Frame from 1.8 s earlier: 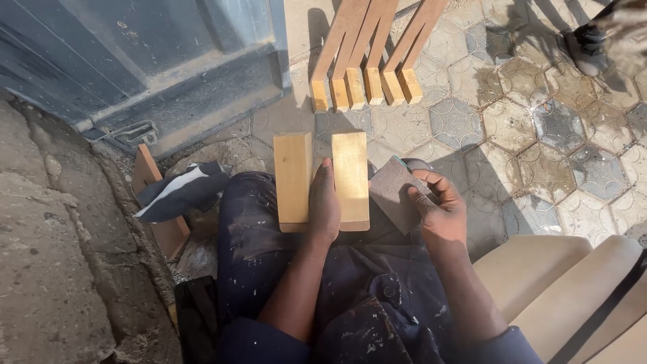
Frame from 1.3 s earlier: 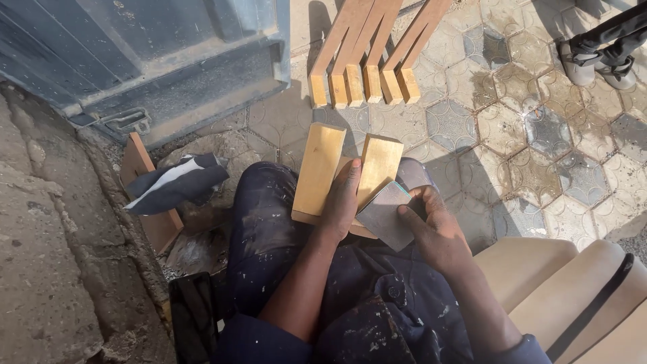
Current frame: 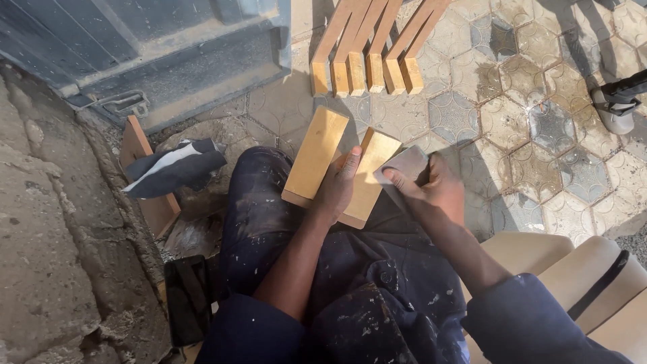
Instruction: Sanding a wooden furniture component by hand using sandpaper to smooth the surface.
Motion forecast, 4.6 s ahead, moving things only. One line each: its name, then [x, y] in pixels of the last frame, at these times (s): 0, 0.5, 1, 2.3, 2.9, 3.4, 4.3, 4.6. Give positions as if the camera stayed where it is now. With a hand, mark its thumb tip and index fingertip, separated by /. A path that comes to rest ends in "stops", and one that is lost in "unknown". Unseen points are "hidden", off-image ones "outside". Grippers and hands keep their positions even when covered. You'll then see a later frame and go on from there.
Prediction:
two-pronged wooden furniture component: [341, 168] [336, 174] [334, 175] [330, 173] [330, 176] [332, 170] [321, 154] [320, 152]
folded gray sandpaper: [402, 172] [395, 176] [370, 198] [361, 196] [367, 172] [365, 177] [360, 155] [360, 154]
left hand: [355, 149]/[367, 160] [347, 153]/[360, 170] [351, 157]/[355, 170] [347, 150]/[360, 169] [341, 153]/[354, 169] [338, 154]/[348, 158] [324, 146]/[325, 137] [328, 140]/[330, 132]
right hand: [385, 190]/[416, 177] [377, 184]/[413, 177] [357, 207]/[386, 194] [345, 207]/[377, 188] [356, 197]/[381, 163] [353, 205]/[375, 166] [352, 186]/[364, 144] [350, 184]/[365, 141]

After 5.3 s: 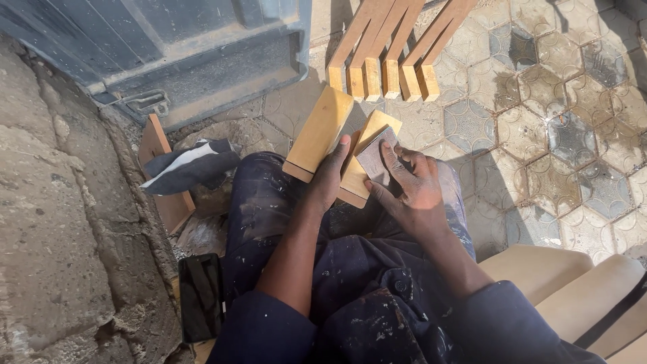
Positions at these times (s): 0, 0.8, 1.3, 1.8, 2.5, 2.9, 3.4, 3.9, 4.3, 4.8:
two-pronged wooden furniture component: [340, 149] [346, 155] [347, 158] [347, 159] [351, 159] [354, 157] [355, 161] [369, 172] [350, 152] [351, 151]
folded gray sandpaper: [379, 158] [363, 195] [386, 156] [379, 170] [392, 139] [378, 165] [388, 155] [397, 175] [386, 158] [354, 193]
left hand: [352, 141]/[353, 139] [355, 158]/[363, 143] [353, 160]/[363, 147] [351, 162]/[364, 172] [355, 166]/[367, 173] [351, 168]/[364, 176] [354, 170]/[364, 183] [364, 179]/[367, 186] [349, 160]/[357, 173] [354, 161]/[359, 174]
right hand: [364, 183]/[384, 141] [351, 224]/[360, 199] [372, 180]/[379, 149] [369, 199]/[369, 170] [379, 164]/[385, 144] [365, 194]/[370, 173] [376, 177]/[382, 166] [387, 199]/[393, 173] [376, 186]/[383, 159] [345, 221]/[354, 199]

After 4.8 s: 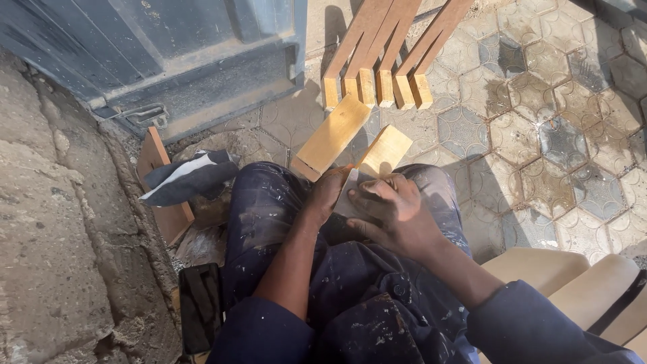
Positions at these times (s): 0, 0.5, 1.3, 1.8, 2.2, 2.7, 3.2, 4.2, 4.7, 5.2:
two-pronged wooden furniture component: [350, 155] [356, 163] [355, 166] [355, 167] [350, 162] [353, 162] [349, 168] [353, 175] stops
folded gray sandpaper: [354, 196] [387, 155] [367, 188] [382, 182] [356, 213] [394, 177] [390, 178] [412, 166] [413, 173] [411, 194]
left hand: [353, 165]/[358, 178] [350, 172]/[359, 184] [351, 176]/[361, 184] [352, 176]/[360, 186] [350, 171]/[360, 184] [355, 170]/[363, 182] [362, 182]/[361, 178] [367, 189]/[368, 184] [368, 185]/[367, 184] [359, 173]/[365, 182]
right hand: [346, 224]/[355, 203] [375, 178]/[383, 161] [355, 214]/[365, 192] [363, 208]/[373, 178] [342, 240]/[345, 221] [377, 191]/[399, 163] [377, 196]/[399, 161] [398, 158]/[409, 163] [397, 168]/[413, 166] [399, 192]/[423, 178]

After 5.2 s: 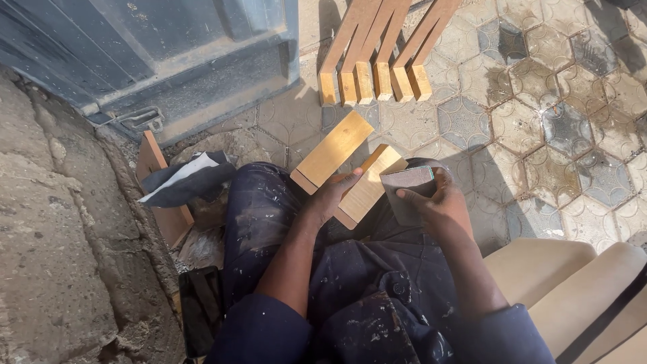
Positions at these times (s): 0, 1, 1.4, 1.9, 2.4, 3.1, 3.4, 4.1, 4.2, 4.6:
two-pronged wooden furniture component: [350, 171] [337, 160] [330, 156] [334, 159] [331, 159] [339, 162] stops
folded gray sandpaper: [407, 192] [394, 174] [388, 171] [394, 177] [395, 181] [380, 170] [380, 169] [385, 174] [384, 172] [385, 168]
left hand: [356, 172]/[362, 181] [348, 161]/[351, 178] [341, 157]/[346, 174] [344, 160]/[351, 176] [340, 156]/[348, 175] [348, 164]/[356, 178] [347, 164]/[357, 176] [348, 169]/[355, 184] [348, 168]/[356, 183] [346, 163]/[355, 179]
right hand: [395, 190]/[419, 175] [394, 172]/[393, 172] [394, 164]/[393, 165] [395, 182]/[389, 174] [388, 173]/[404, 183] [360, 192]/[394, 167] [365, 186]/[390, 170] [382, 191]/[393, 167] [377, 193]/[391, 170] [373, 187]/[390, 163]

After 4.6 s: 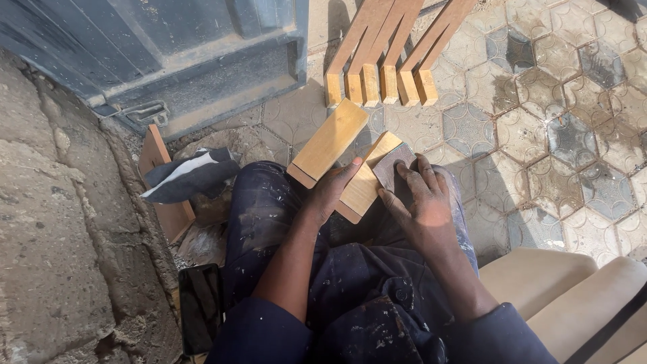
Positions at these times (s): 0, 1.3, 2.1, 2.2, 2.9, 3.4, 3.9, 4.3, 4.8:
two-pronged wooden furniture component: [346, 161] [344, 162] [342, 161] [341, 159] [350, 154] [351, 151] [350, 145] [343, 143] [350, 148]
folded gray sandpaper: [395, 170] [389, 170] [380, 180] [354, 215] [391, 181] [371, 212] [364, 227] [354, 222] [353, 225]
left hand: [354, 163]/[363, 180] [349, 165]/[358, 180] [345, 161]/[357, 180] [345, 161]/[357, 178] [340, 159]/[356, 177] [358, 179]/[356, 162] [352, 156]/[365, 178] [347, 153]/[358, 181] [352, 159]/[363, 174]
right hand: [382, 189]/[400, 165] [382, 188]/[383, 175] [369, 204]/[376, 187] [347, 239]/[353, 219] [372, 205]/[392, 185] [378, 226]/[370, 209] [374, 252]/[356, 213] [363, 246]/[346, 209] [360, 250]/[342, 214]

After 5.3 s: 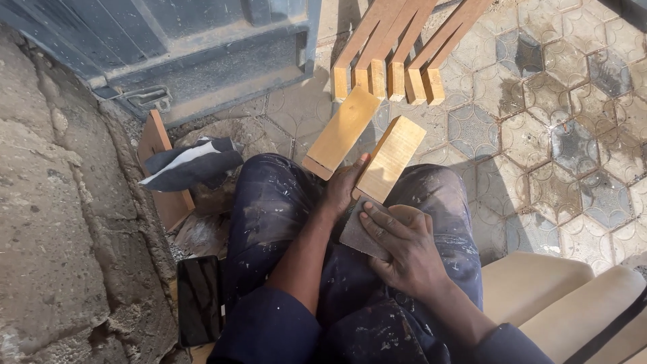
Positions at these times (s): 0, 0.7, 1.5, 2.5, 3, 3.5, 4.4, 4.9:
two-pronged wooden furniture component: [364, 146] [365, 146] [361, 144] [353, 136] [359, 140] [358, 140] [343, 131] [346, 134]
folded gray sandpaper: [365, 229] [355, 219] [374, 231] [369, 215] [372, 212] [373, 207] [435, 193] [360, 219]
left hand: [362, 158]/[369, 183] [368, 155]/[370, 186] [363, 153]/[369, 179] [356, 146]/[368, 170] [360, 149]/[371, 168] [358, 149]/[372, 165] [344, 140]/[358, 151] [347, 144]/[361, 161]
right hand: [372, 258]/[362, 215] [365, 243]/[346, 209] [388, 257]/[363, 223] [367, 241]/[361, 209] [367, 227]/[367, 202] [369, 206]/[387, 183] [429, 175]/[445, 169] [366, 208]/[370, 186]

